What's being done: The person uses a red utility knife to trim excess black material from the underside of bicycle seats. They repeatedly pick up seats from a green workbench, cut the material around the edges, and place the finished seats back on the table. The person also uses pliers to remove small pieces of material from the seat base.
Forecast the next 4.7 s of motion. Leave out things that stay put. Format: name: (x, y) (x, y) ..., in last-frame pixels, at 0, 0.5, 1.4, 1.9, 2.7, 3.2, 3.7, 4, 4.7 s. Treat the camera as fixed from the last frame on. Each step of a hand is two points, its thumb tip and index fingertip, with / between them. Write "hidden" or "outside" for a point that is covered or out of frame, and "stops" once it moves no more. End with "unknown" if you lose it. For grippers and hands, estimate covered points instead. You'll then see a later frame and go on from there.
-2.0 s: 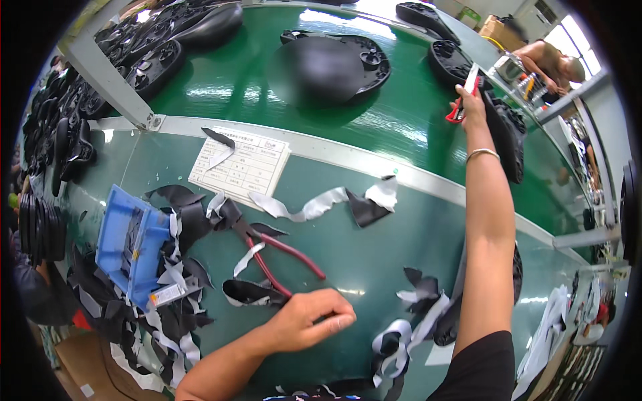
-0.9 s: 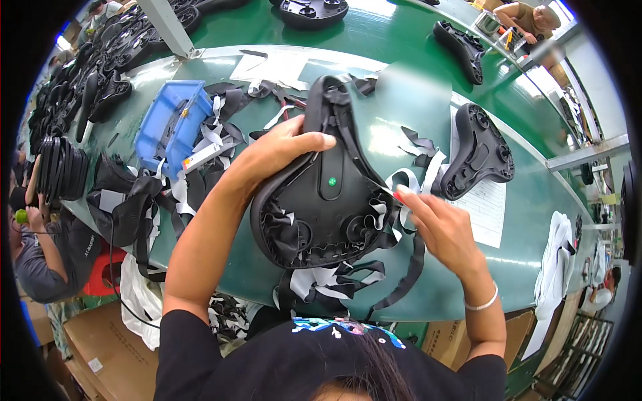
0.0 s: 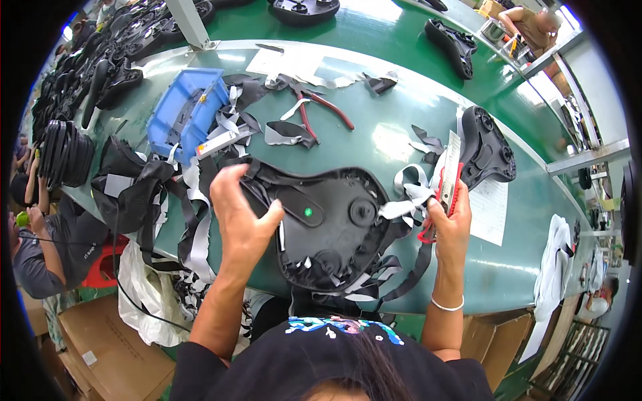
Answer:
red utility knife: (446, 190) (394, 213) (400, 189) (406, 231) (392, 277) (410, 250) (369, 281) (396, 215) (364, 19)
black bicycle seat: (321, 221) (325, 230) (344, 228) (317, 241) (317, 241) (317, 241) (317, 241) (305, 243) (254, 15)
black bicycle seat: (451, 45) (451, 45) (451, 45) (451, 45) (451, 45) (451, 45) (451, 45) (451, 45) (346, 6)
black strip of cover material: (403, 208) (368, 177) (310, 170) (244, 117) (221, 144) (293, 194) (206, 150) hidden hidden
left hand: (279, 199)/(255, 170) (375, 192)/(367, 195) (303, 145)/(333, 162) (274, 145)/(279, 153) (102, 131)/(117, 128) (297, 203)/(287, 161) (225, 143)/(211, 136) (305, 188)/(289, 189) (367, 135)/(362, 133)
right hand: (426, 202)/(435, 173) (401, 240)/(401, 207) (422, 204)/(404, 183) (421, 253)/(412, 221) (386, 292)/(399, 259) (407, 263)/(419, 220) (377, 295)/(382, 255) (392, 226)/(407, 192) (351, 27)/(369, 28)

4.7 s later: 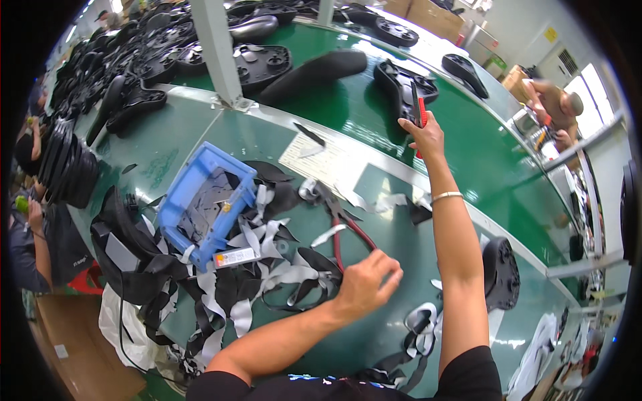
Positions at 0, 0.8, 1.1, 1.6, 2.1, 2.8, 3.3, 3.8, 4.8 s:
red utility knife: (418, 115) (453, 350) (414, 354) (386, 390) (452, 341) (390, 378) (392, 333) (390, 323) (408, 386)
black bicycle seat: (403, 92) (400, 319) (357, 361) (348, 375) (335, 379) (344, 384) (344, 384) (355, 374) (354, 365)
black strip of cover material: hidden hidden hidden (387, 352) (410, 331) (332, 318) (376, 298) (310, 339) (406, 322)
left hand: (397, 272)/(393, 268) (387, 299)/(377, 257) (358, 310)/(355, 292) (330, 328)/(327, 313) (303, 343)/(286, 318) (344, 319)/(356, 324) (374, 304)/(367, 300) (310, 332)/(335, 327) (421, 262)/(398, 293)
right hand: (404, 122)/(420, 125) (441, 361)/(449, 339) (418, 360)/(419, 348) (381, 398)/(397, 377) (426, 347)/(447, 320) (391, 389)/(397, 372) (395, 352)/(401, 328) (416, 325)/(398, 314) (403, 397)/(416, 375)

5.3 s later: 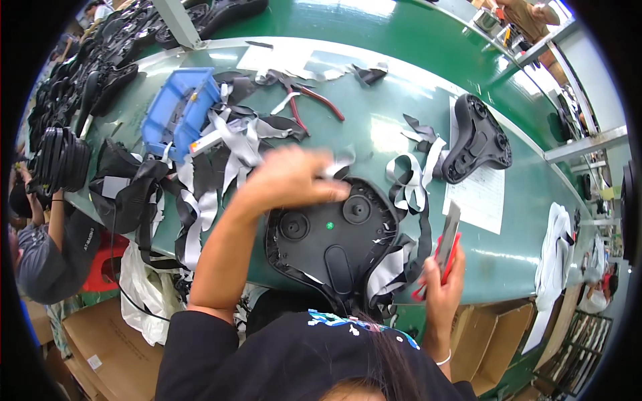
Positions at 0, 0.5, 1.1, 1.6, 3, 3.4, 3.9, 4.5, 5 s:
red utility knife: (445, 251) (425, 148) (408, 144) stops
red-handled pliers: (304, 100) (304, 100) (314, 100) (510, 234) (402, 237) (384, 231) (423, 229) hidden hidden
black bicycle seat: (331, 239) outside outside outside hidden hidden hidden hidden hidden
black bicycle seat: (476, 140) (476, 140) (476, 140) (480, 142) (327, 193) (306, 188) stops
black strip of cover material: (336, 165) (341, 122) hidden hidden hidden hidden hidden hidden hidden
left hand: (344, 172)/(331, 149) (379, 208)/(370, 182) (240, 301)/(225, 295) (457, 124)/(441, 118) (313, 239)/(289, 204) (286, 209)/(278, 188) (282, 209)/(279, 188) (285, 208)/(283, 183) (284, 207)/(281, 182)
right hand: (426, 266)/(442, 241) (417, 165)/(435, 140) (298, 105)/(304, 101) (504, 242)/(503, 244) (414, 259)/(412, 246) (373, 250)/(378, 243) (427, 239)/(435, 241) (365, 235)/(365, 227) (367, 234)/(366, 227)

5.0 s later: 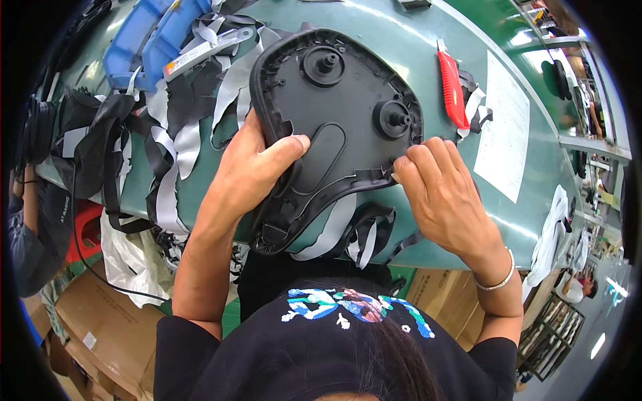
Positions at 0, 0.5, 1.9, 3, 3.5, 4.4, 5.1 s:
red-handled pliers: hidden hidden hidden (446, 153) (456, 174) (417, 192) (400, 175)
black bicycle seat: (331, 120) (344, 121) (338, 114) (340, 119) (322, 100) (342, 115) (323, 100)
left hand: (302, 141)/(293, 109) (313, 136)/(303, 105) (371, 182)/(362, 172) (329, 150)/(339, 145) (301, 133)/(283, 90) (326, 167)/(287, 98) (314, 155)/(269, 104)
right hand: (406, 187)/(407, 177) (418, 176)/(432, 171) (385, 189)/(386, 173) (436, 172)/(451, 159) (460, 193)/(465, 187) (425, 220)/(433, 199) (396, 197)/(402, 186)

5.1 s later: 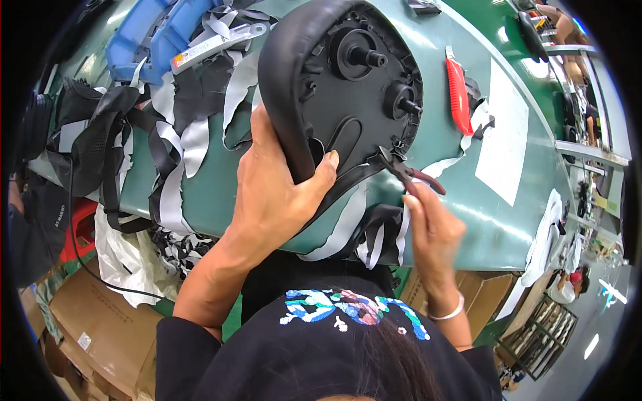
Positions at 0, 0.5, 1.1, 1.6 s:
red-handled pliers: (409, 176) (423, 184) (411, 188) (475, 190)
black bicycle seat: (341, 100) (354, 107) (344, 108) (344, 118)
left hand: (330, 155)/(286, 102) (340, 173)/(298, 102) (332, 158)/(290, 102) (323, 143)/(306, 100)
right hand: (404, 198)/(411, 187) (423, 205)/(438, 197) (413, 210)/(401, 206) (469, 206)/(480, 197)

